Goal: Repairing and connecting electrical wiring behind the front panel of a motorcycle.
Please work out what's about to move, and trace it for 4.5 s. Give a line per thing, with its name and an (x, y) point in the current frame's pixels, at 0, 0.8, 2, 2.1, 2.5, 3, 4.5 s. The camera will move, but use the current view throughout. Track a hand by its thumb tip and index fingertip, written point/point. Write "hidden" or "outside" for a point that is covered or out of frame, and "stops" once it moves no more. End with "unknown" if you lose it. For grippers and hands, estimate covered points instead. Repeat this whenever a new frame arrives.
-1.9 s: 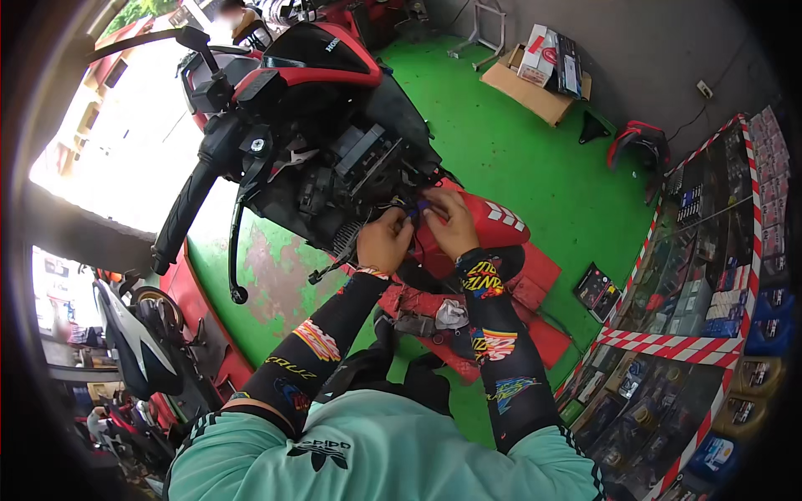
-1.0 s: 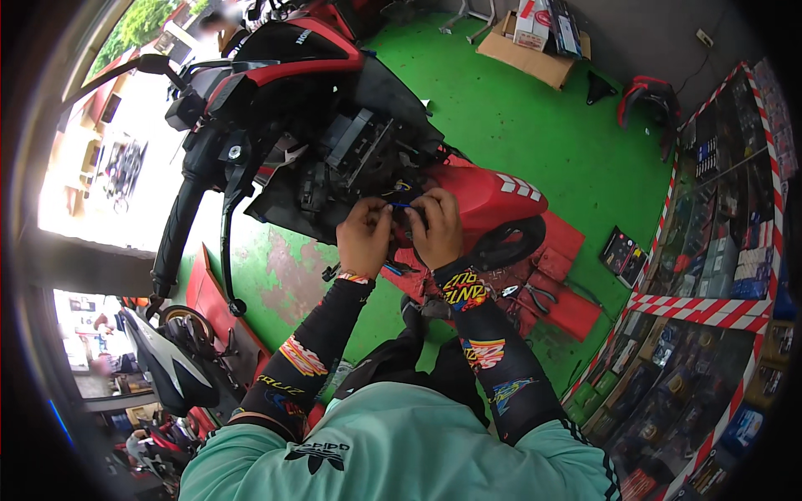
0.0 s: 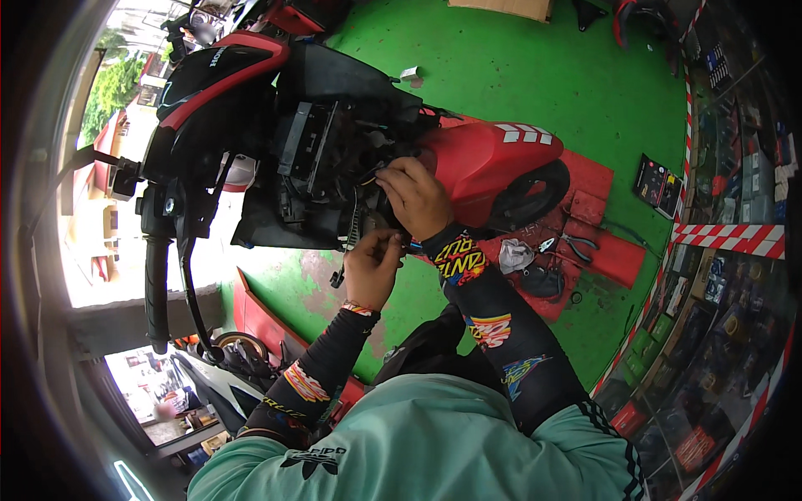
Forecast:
left hand: (397, 238)/(397, 236) (393, 248)/(393, 246) (390, 247)/(392, 246) (392, 248)/(393, 247) (374, 236)/(377, 233) (343, 221)/(347, 219) (351, 201)/(342, 187)
right hand: (385, 183)/(384, 172) (391, 208)/(378, 186) (385, 201)/(379, 174) (386, 205)/(379, 178) (398, 186)/(408, 161) (393, 177)/(396, 162) (379, 182)/(380, 167)

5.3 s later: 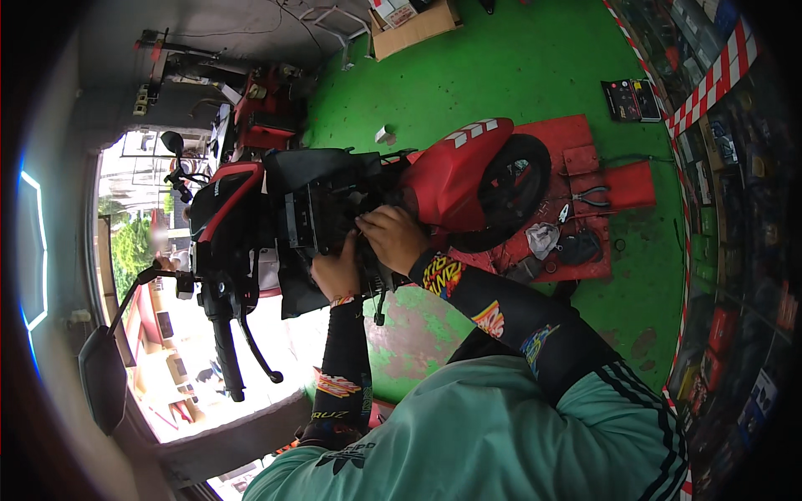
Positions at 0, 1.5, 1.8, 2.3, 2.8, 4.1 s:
long black cable: hidden hidden hidden (401, 182) (420, 174) (480, 264)
left hand: (350, 233)/(343, 246) (366, 246)/(353, 235) (390, 281)/(384, 271) (424, 345)/(420, 336) (436, 381)/(433, 377) (505, 297)/(502, 270)
right hand: (364, 238)/(358, 225) (396, 237)/(384, 199) (487, 232)/(488, 222) (412, 226)/(416, 211) (432, 177)/(444, 177) (482, 287)/(481, 279)

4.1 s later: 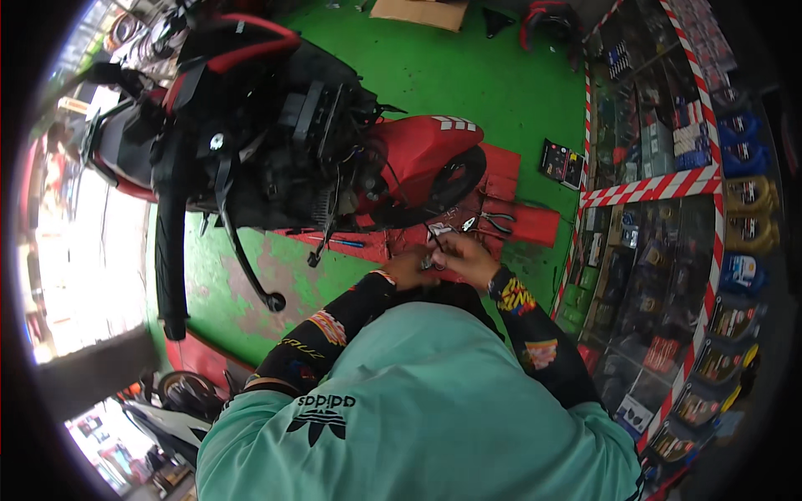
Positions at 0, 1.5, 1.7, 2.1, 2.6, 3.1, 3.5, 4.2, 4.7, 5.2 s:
long black cable: (432, 235) (502, 260) (507, 261) (525, 254) (593, 298) (584, 295) (571, 298) (568, 297) stops
left hand: (434, 274)/(435, 250) (513, 270)/(501, 255) (526, 272)/(498, 250) (548, 292)/(549, 263) (584, 302)/(587, 291) (575, 303)/(577, 293) (566, 302)/(565, 290) (565, 302)/(564, 291) (561, 303)/(559, 294) (558, 302)/(556, 295)
right hand: (434, 256)/(430, 250) (601, 295)/(591, 288) (606, 295)/(594, 287) (610, 294)/(598, 285) (614, 295)/(602, 282) (588, 299)/(583, 291) (578, 301)/(578, 286) (572, 297)/(573, 288) stops

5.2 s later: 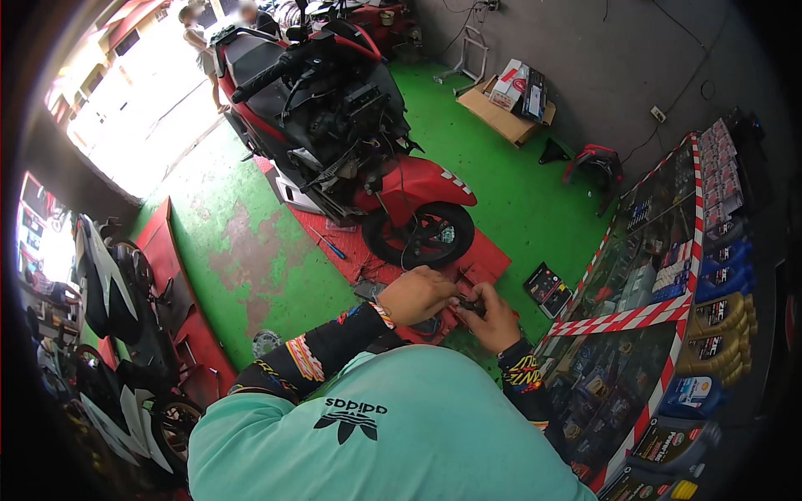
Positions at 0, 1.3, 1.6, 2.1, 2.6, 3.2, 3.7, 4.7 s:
long black cable: (456, 301) (401, 250) (376, 254) (356, 244) (365, 236) (428, 201) (455, 150) (458, 109)
left hand: (450, 303)/(452, 296) (420, 311)/(420, 298) (386, 310)/(387, 305) (351, 288)/(356, 279) (348, 289)/(354, 284) (378, 262)/(382, 261) (372, 225)/(384, 223) (381, 143)/(390, 139)
right hand: (462, 310)/(469, 298) (534, 314)/(534, 311) (480, 310)/(480, 311) (434, 320)/(433, 320) (397, 296)/(398, 296) (412, 254)/(404, 253) (394, 198)/(387, 193) (379, 109)/(377, 108)

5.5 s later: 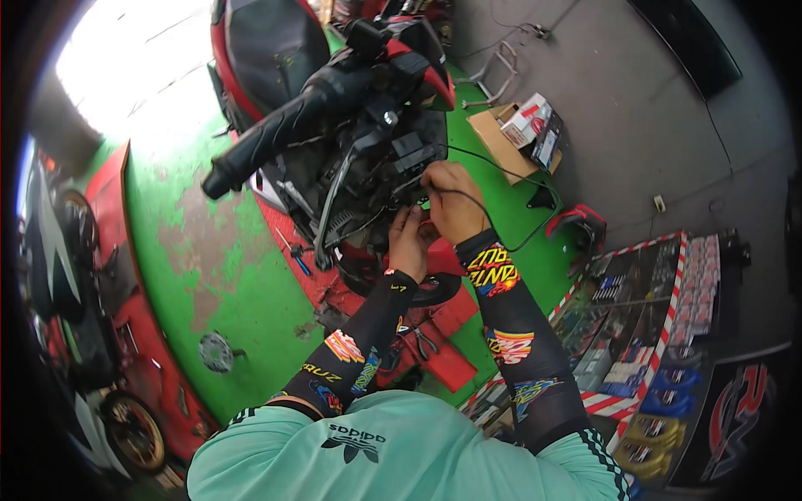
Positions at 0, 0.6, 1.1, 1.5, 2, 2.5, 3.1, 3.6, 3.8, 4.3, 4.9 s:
long black cable: (501, 238) (521, 163) (492, 144) (485, 148) (485, 168) (475, 160) (481, 153) (476, 149) (476, 147) (466, 156) (409, 237)
wire bundle with blue connectors: (421, 205) (398, 212) stops
left hand: (417, 210)/(421, 203) (399, 220)/(392, 210) (419, 203)/(388, 188) (436, 215)/(425, 213) (420, 186)/(427, 194) (429, 197)/(427, 189) (421, 196)/(430, 191) (423, 193)/(433, 192) (422, 193)/(434, 194) (424, 195)/(432, 198) (407, 256)/(402, 247)
right hand: (434, 189)/(430, 183) (467, 144)/(469, 141) (440, 155)/(441, 146) (442, 161)/(442, 156) (441, 165)/(442, 158) (439, 169)/(438, 162) (434, 165)/(439, 161) (435, 162)/(442, 159) (433, 161)/(442, 160) (450, 151)/(447, 152) (503, 172)/(481, 175)

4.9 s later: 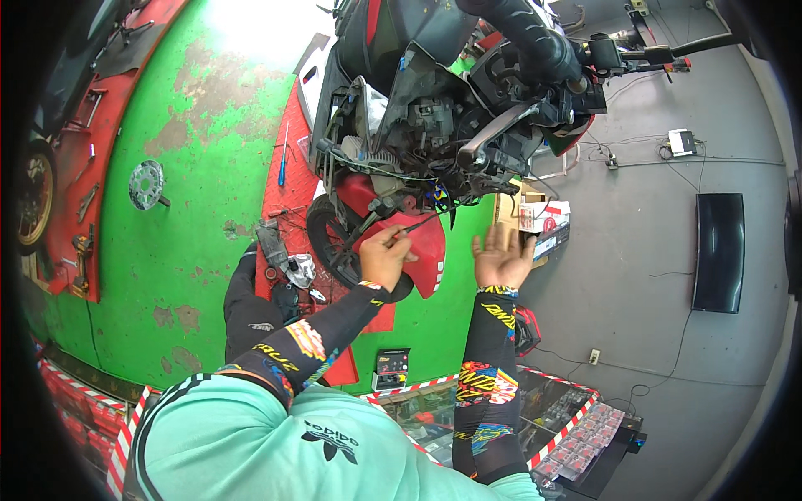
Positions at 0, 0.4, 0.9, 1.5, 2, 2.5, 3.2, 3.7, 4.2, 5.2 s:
long black cable: (420, 223) (373, 239) (331, 243) (497, 185) (487, 177) (469, 172) (491, 239) (434, 365) (421, 395) (495, 193)
left hand: (405, 238)/(406, 227) (307, 265)/(313, 261) (242, 277)/(245, 276) (303, 256)/(304, 246) (419, 215)/(419, 195) (377, 214)/(382, 204) (384, 221)/(395, 201) (451, 377)/(467, 367) (419, 410)/(423, 408) (453, 227)/(457, 211)
right hand: (541, 236)/(514, 224) (543, 198)/(544, 187) (528, 175)/(524, 173) (514, 177)/(512, 186) (507, 173)/(500, 178) (471, 183)/(475, 167) (495, 272)/(498, 273) (439, 393)/(442, 391) (403, 425)/(392, 418) (521, 182)/(519, 187)

